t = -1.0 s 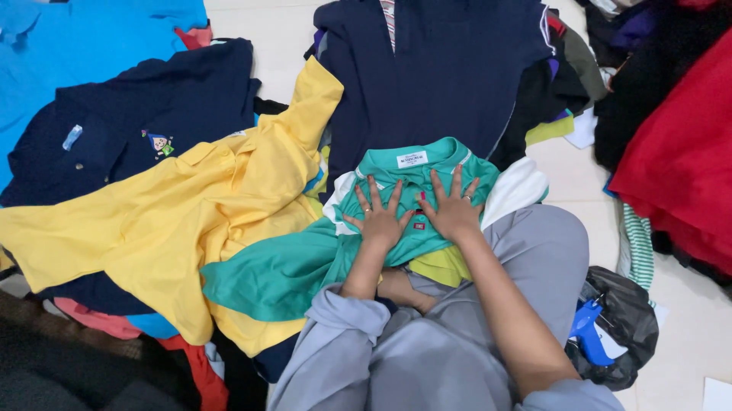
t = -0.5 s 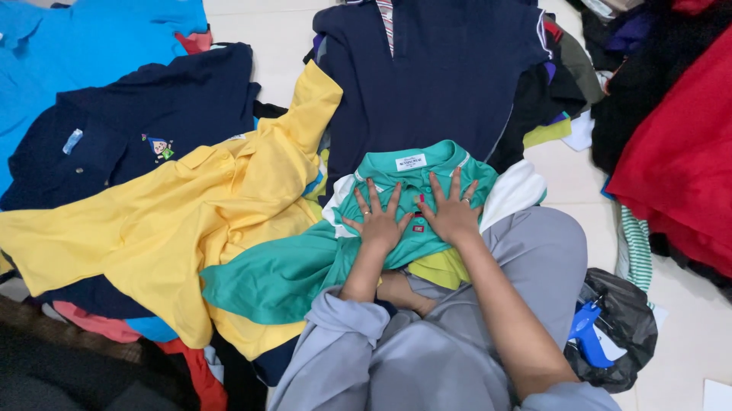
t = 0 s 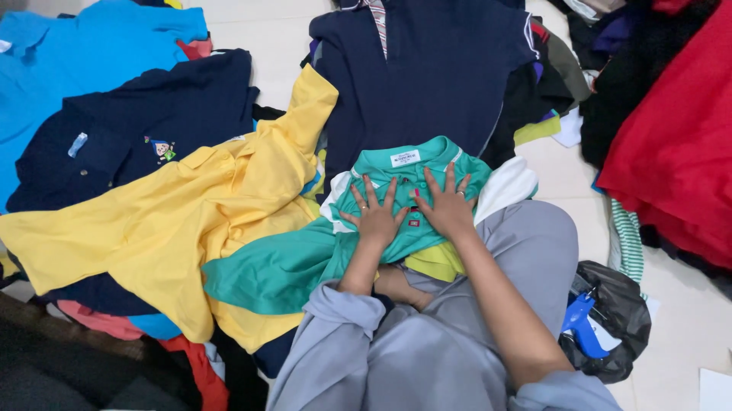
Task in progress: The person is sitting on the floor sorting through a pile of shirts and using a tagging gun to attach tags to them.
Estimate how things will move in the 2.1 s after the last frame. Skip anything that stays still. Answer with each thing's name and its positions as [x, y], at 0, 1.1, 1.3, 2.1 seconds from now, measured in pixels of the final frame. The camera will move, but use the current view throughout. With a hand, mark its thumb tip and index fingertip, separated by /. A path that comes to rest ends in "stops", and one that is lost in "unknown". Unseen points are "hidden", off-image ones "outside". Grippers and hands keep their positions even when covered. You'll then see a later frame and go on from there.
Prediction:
blue tagging gun: [580, 321] [580, 321] [580, 321] [625, 358]
left hand: [406, 207]/[394, 180] [623, 328]/[652, 294] [591, 337]/[619, 311] [563, 327]/[565, 329]
right hand: [416, 197]/[427, 171] [629, 324]/[668, 297] [614, 353]/[654, 331] [624, 373]/[662, 364]

